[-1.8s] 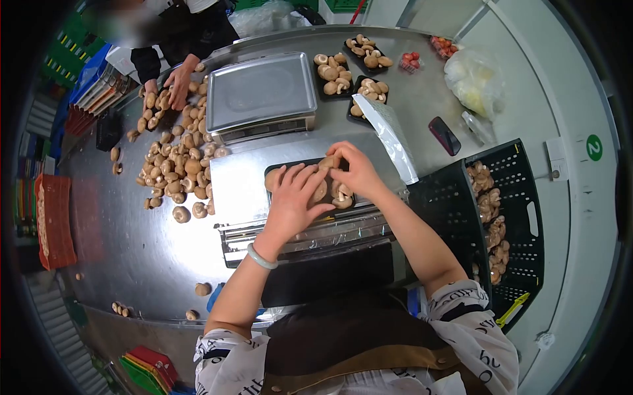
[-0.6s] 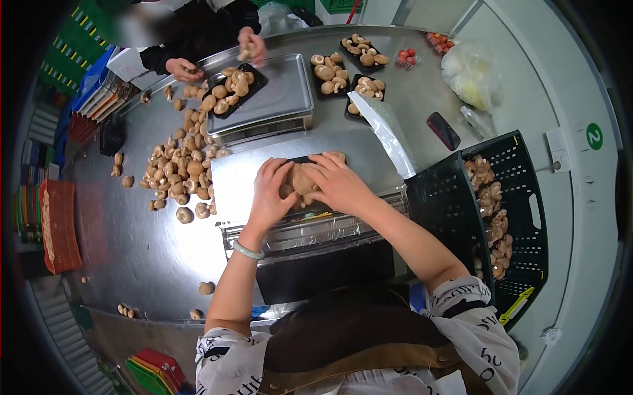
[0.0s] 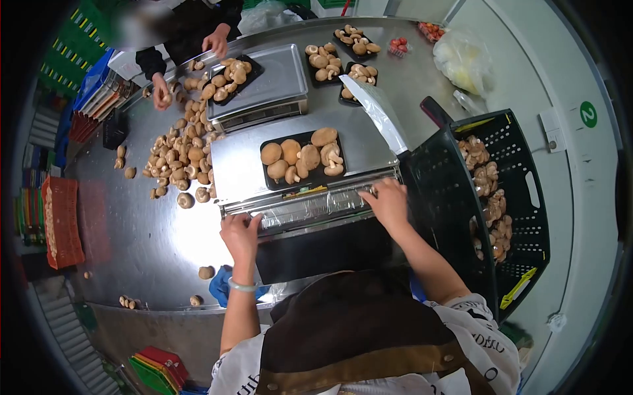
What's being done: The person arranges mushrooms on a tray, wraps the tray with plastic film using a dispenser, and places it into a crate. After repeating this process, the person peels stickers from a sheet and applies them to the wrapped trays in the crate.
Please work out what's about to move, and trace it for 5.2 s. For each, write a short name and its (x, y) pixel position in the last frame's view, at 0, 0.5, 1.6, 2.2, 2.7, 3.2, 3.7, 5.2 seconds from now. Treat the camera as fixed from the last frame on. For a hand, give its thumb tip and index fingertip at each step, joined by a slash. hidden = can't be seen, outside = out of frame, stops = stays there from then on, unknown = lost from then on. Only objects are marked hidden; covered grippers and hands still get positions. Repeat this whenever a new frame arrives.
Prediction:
black tray of mushrooms: (303, 159) (303, 159) (328, 249) (330, 254) (358, 262) (408, 331) (538, 271) (503, 243)
left hand: (255, 216)/(249, 221) (202, 135)/(210, 141) (272, 227)/(282, 248) (278, 250)/(273, 249) (337, 238)/(347, 222) (414, 333)/(426, 321) (517, 241)/(527, 237) (484, 242)/(504, 244)
right hand: (364, 193)/(376, 192) (402, 106)/(392, 113) (362, 205)/(362, 215) (372, 238)/(376, 234) (390, 259)/(384, 255) (425, 302)/(422, 292) (552, 274)/(558, 267) (505, 245)/(513, 237)

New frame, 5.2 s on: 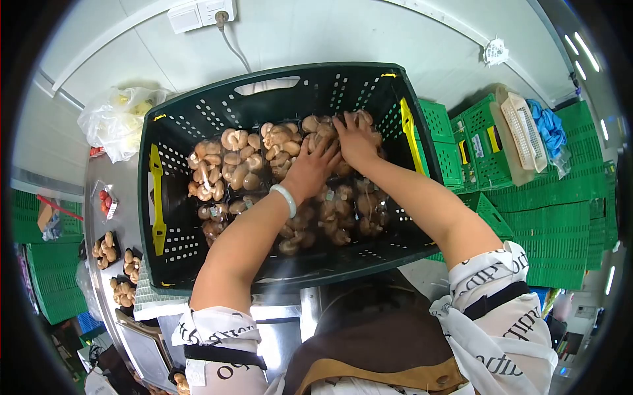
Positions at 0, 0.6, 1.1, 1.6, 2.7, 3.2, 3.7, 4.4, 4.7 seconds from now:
black tray of mushrooms: (341, 140) (355, 139) (367, 138) stops
black tray of mushrooms: (197, 390) (197, 390) (194, 388) (201, 374) (206, 372) (207, 368) (206, 372) (207, 372) (229, 380)
left hand: (327, 181)/(341, 148) (298, 260)/(297, 239) outside (207, 390)/(184, 392) (209, 386)/(195, 385) (203, 394)/(189, 389) outside (194, 388)/(194, 389) outside
right hand: (345, 136)/(338, 117) (327, 107)/(321, 89) outside (192, 386)/(181, 383) (176, 382)/(170, 375) (186, 375)/(178, 366) (229, 352)/(230, 342) (177, 352)/(177, 346) (200, 370)/(204, 364)

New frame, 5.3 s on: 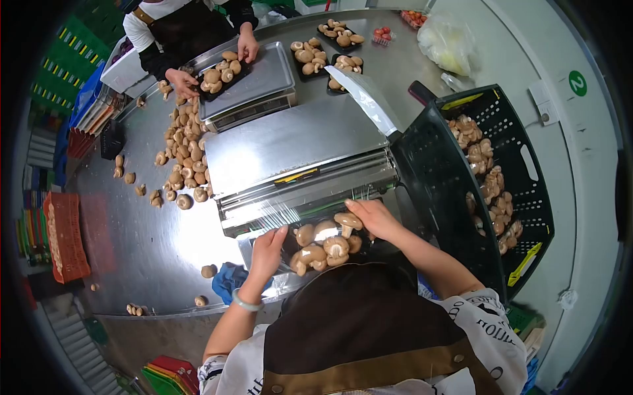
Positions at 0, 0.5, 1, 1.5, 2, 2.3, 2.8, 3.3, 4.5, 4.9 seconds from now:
black tray of mushrooms: (324, 242) (329, 243) (369, 251) (400, 314) (514, 151) (444, 143) hidden hidden hidden hidden
black tray of mushrooms: (223, 75) (223, 75) (223, 75) (223, 75) (223, 75) (223, 75) (223, 75) (286, 151) (286, 144) (293, 170)
left hand: (283, 227)/(283, 239) (273, 243)/(268, 244) (348, 230)/(361, 216) (414, 322)/(428, 296) (390, 222)/(392, 218) (380, 203)/(381, 199) (247, 117)/(240, 112) (286, 133)/(288, 122) (226, 117)/(230, 121) (260, 156)/(263, 165)
right hand: (348, 201)/(353, 215) (373, 223)/(374, 219) (390, 240)/(389, 238) (413, 275)/(413, 274) (525, 155)/(517, 147) (450, 145)/(446, 149) (480, 149)/(480, 141) (298, 149)/(300, 121) (316, 92)/(315, 93) (310, 145)/(315, 143)

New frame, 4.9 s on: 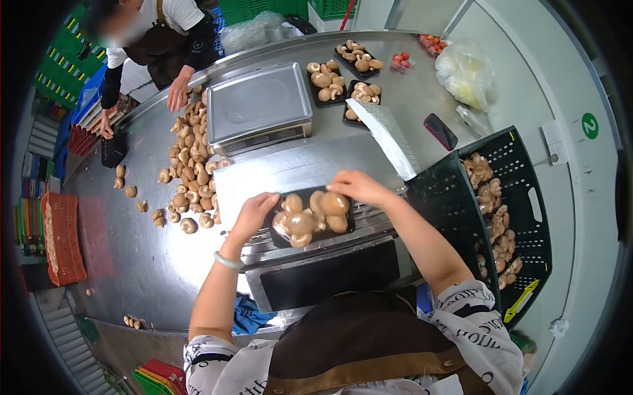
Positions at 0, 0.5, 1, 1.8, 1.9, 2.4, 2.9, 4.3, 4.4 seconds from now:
black tray of mushrooms: (312, 216) (334, 284) (335, 286) (394, 318) (404, 348) (431, 327) (473, 219) hidden hidden
sheet of pale green stickers: (386, 136) (386, 136) (386, 136) (386, 136) (386, 136) (386, 136) (386, 136) (413, 89) (436, 116)
left hand: (276, 197)/(279, 205) (277, 265)/(282, 272) (292, 279)/(284, 278) (385, 298)/(389, 275) (394, 327)/(401, 301) (407, 324)/(417, 309) (411, 258)/(412, 255) (343, 120)/(345, 115) (343, 119)/(344, 114)
right hand: (329, 189)/(334, 185) (362, 240)/(362, 246) (368, 261)/(371, 259) (379, 309)/(374, 318) (384, 351)/(382, 363) (448, 338)/(457, 300) (484, 222)/(479, 220) (430, 98)/(425, 90) (428, 128)/(422, 118)

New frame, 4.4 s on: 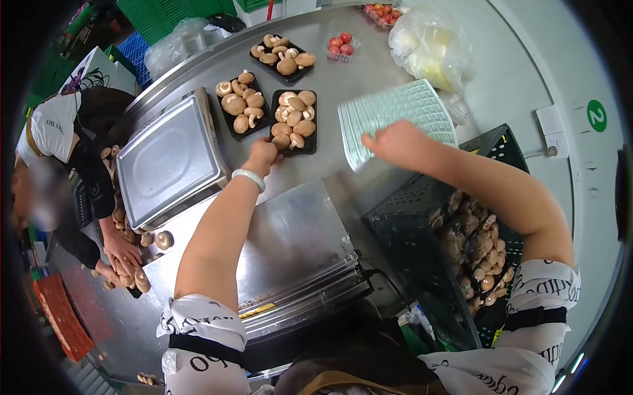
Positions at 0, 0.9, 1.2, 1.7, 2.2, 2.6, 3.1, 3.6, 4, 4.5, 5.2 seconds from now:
black tray of mushrooms: (294, 120) (303, 134) (301, 126) (241, 240) (238, 286) (238, 285) (238, 285) (256, 308) (262, 371) (300, 347) (332, 341)
sheet of pale green stickers: (396, 122) (369, 151) stops
left hand: (272, 149)/(273, 139) (289, 146)/(275, 143) (283, 142)/(257, 126) (210, 261)/(187, 224) (208, 313)/(187, 286) (228, 334)/(222, 337) (136, 322)/(144, 322) (204, 298)/(217, 300) (199, 363)/(219, 369) (259, 349)/(259, 349) (294, 337)/(303, 328)
right hand: (385, 153)/(373, 138) (305, 103)/(318, 106) (314, 91)/(326, 100) (271, 212)/(285, 202) (290, 269)/(292, 259) (317, 298)/(326, 292) (300, 269)/(294, 278) (268, 283)/(276, 270) (289, 357)/(296, 343) (324, 320)/(331, 317) (369, 316)/(374, 314)

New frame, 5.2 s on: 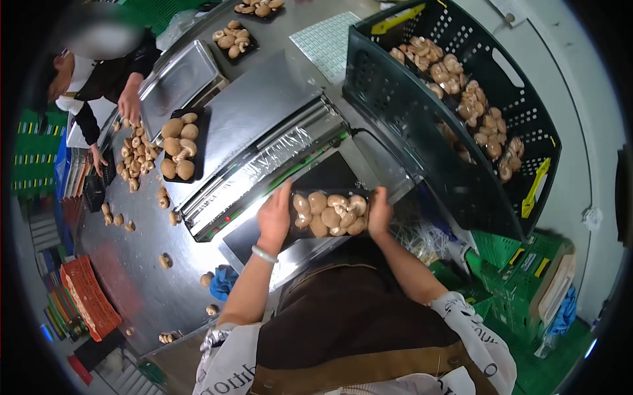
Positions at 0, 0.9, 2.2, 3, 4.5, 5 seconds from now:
black tray of mushrooms: (329, 214) (477, 166) hidden hidden hidden hidden
black tray of mushrooms: (182, 145) (182, 145) (206, 127) (223, 138) (253, 212) (291, 214)
left hand: (282, 200)/(288, 179) (384, 215)/(388, 200) (201, 134)/(183, 122) (211, 205)/(207, 212) (194, 214)/(213, 222) (246, 229)/(241, 229)
right hand: (372, 195)/(376, 191) (482, 167)/(479, 134) (263, 115)/(255, 91) (290, 141)/(302, 135) (257, 153)/(269, 162) (317, 182)/(324, 175)

